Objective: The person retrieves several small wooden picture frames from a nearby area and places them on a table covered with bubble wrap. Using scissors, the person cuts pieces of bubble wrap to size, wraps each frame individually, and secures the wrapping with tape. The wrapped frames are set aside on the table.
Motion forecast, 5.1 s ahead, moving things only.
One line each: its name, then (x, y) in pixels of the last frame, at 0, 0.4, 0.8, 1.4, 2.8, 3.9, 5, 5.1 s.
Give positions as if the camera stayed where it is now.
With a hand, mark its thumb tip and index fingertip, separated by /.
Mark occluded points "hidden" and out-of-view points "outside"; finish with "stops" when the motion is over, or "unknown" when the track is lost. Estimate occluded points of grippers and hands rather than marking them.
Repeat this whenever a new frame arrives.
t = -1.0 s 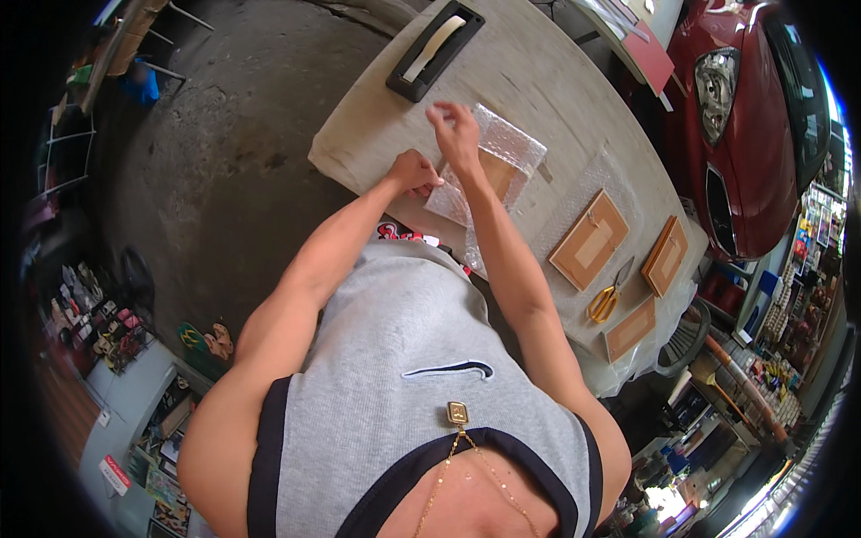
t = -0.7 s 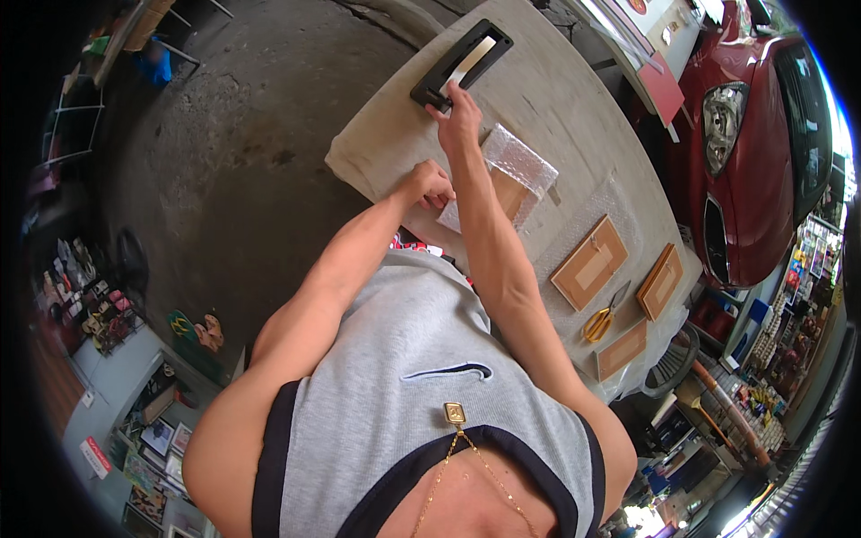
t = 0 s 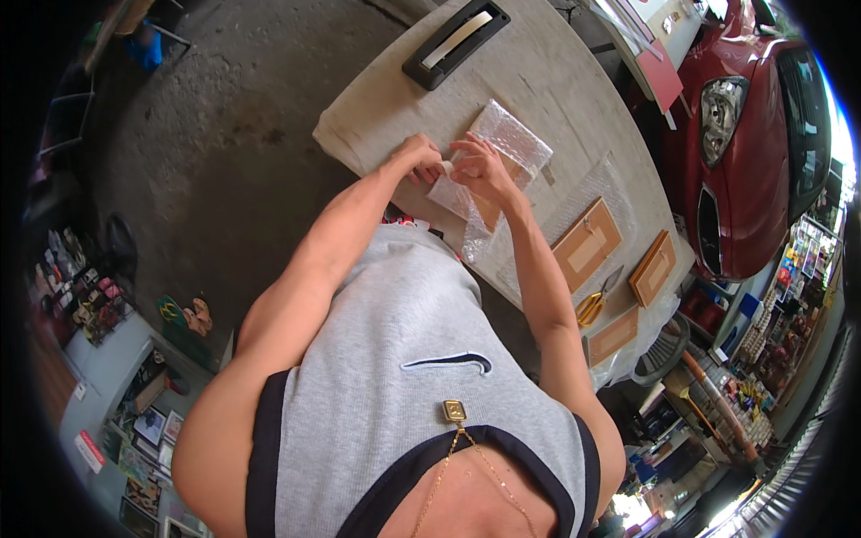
left hand: (445, 174)/(441, 169) (440, 168)/(438, 164) (438, 167)/(434, 162) (431, 152)/(422, 154) (462, 222)/(494, 213) (481, 227)/(482, 216) (492, 214)/(499, 208) (498, 214)/(499, 207)
right hand: (452, 178)/(452, 173) (448, 181)/(447, 173) (446, 176)/(445, 167) (478, 204)/(514, 190) (477, 224)/(477, 217) (463, 242)/(485, 258) (498, 221)/(502, 217) (497, 217)/(501, 213)

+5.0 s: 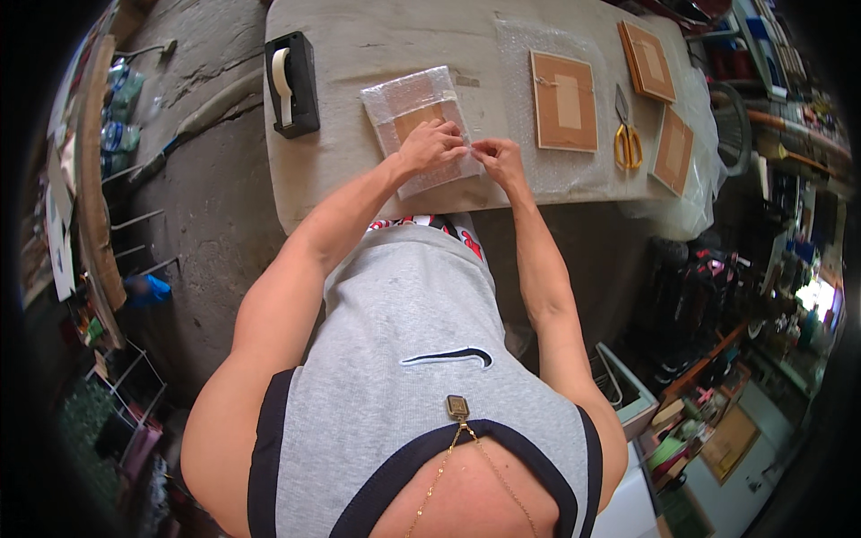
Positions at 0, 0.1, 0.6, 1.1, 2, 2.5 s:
right hand: (474, 153)/(474, 148) (472, 151)/(473, 145) (393, 85)/(393, 83) (290, 120)/(295, 126) (480, 159)/(484, 158) (473, 151)/(480, 151)

